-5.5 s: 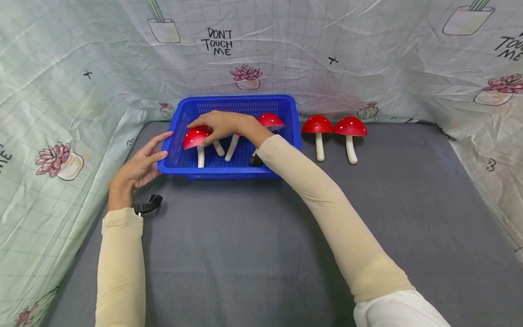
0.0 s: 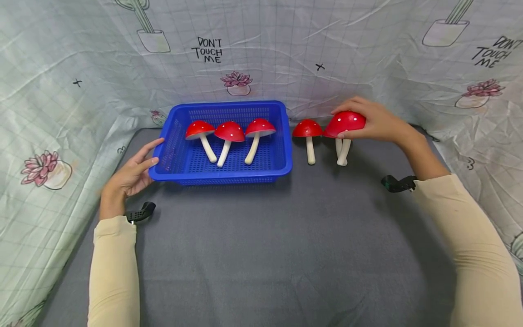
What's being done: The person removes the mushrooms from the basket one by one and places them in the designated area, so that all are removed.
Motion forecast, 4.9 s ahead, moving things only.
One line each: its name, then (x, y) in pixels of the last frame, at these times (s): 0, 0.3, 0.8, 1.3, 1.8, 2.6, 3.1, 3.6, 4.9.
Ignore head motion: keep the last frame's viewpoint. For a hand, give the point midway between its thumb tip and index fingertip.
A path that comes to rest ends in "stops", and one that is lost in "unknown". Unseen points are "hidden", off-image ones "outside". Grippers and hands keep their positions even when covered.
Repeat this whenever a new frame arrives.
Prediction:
red-capped toy mushroom with white stem: (347, 131) (355, 130) (364, 135) (366, 137) (370, 133) (384, 143) (386, 140) (389, 139) (378, 139)
right hand: (336, 125) (345, 124) (355, 127) (358, 129) (364, 126) (377, 132) (380, 130) (382, 127) (375, 128)

